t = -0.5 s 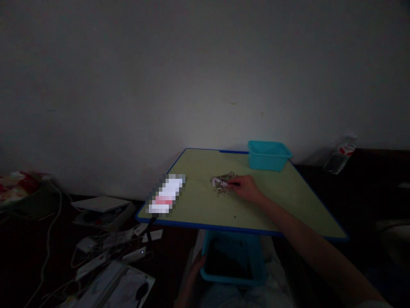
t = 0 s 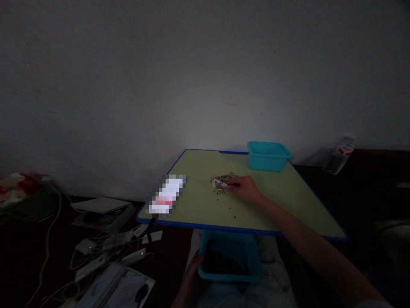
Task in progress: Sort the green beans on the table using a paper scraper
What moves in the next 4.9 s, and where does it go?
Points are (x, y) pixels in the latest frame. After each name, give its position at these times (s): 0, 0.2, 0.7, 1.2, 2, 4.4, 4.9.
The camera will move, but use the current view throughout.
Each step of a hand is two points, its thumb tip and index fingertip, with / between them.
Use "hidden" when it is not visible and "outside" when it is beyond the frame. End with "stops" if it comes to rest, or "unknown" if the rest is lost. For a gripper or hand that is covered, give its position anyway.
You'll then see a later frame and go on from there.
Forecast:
small paper scraper: (220, 183) (220, 183) (219, 185) (219, 187) (220, 188) (229, 192) (228, 192)
right hand: (227, 187)/(224, 186) (228, 187)/(225, 186) (227, 188)/(224, 187) (227, 190)/(224, 189) (228, 191)/(224, 189) (237, 192)/(234, 192) (236, 192)/(233, 191)

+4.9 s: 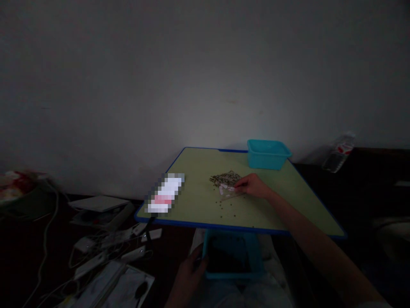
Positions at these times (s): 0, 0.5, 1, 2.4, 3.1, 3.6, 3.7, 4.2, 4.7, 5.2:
small paper scraper: (227, 190) (225, 190) (231, 181) (215, 163) (216, 177) (217, 182) (218, 183) (230, 163) (226, 174) (218, 178)
left hand: (208, 255)/(211, 245) (194, 246)/(195, 247) (201, 173)/(202, 173) (197, 200)/(201, 189) (202, 214)/(203, 198) (202, 215)/(202, 199) (202, 215)/(202, 199) (201, 218)/(201, 203) (197, 226)/(199, 209) (191, 236)/(196, 217)
right hand: (235, 190)/(232, 190) (234, 192)/(231, 192) (239, 184)/(236, 183) (223, 163)/(217, 160) (222, 172)/(219, 176) (223, 175)/(219, 179) (224, 174)/(219, 177) (238, 164)/(232, 163) (236, 172)/(230, 172) (228, 179)/(222, 180)

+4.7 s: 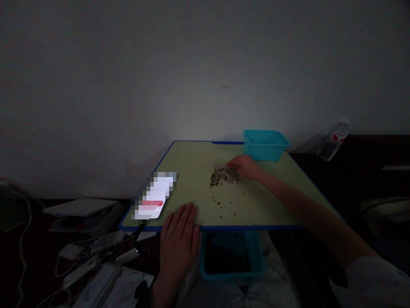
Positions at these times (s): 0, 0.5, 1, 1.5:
small paper scraper: (222, 168) (213, 173) (213, 179) (212, 181)
left hand: (195, 227)/(195, 209) (189, 238)/(193, 218) (195, 256)/(193, 253) (203, 262)/(201, 249)
right hand: (233, 166)/(226, 166) (225, 174)/(218, 175) (225, 181)/(217, 180) (222, 182)/(215, 182)

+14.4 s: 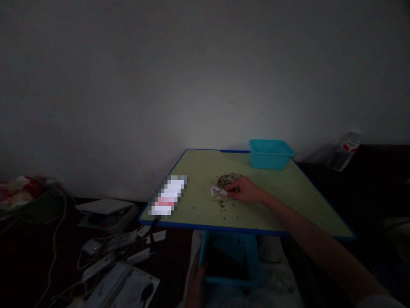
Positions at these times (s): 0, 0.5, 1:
small paper scraper: (218, 191) (191, 201) (205, 207)
right hand: (228, 195)/(223, 196) (205, 197)/(199, 200) (217, 197)/(212, 202)

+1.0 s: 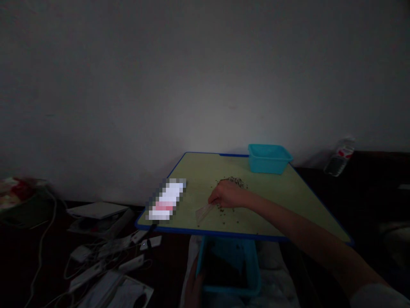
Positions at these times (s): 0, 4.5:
small paper scraper: (204, 212) (239, 187)
right hand: (216, 202)/(211, 207) (247, 191)/(241, 189)

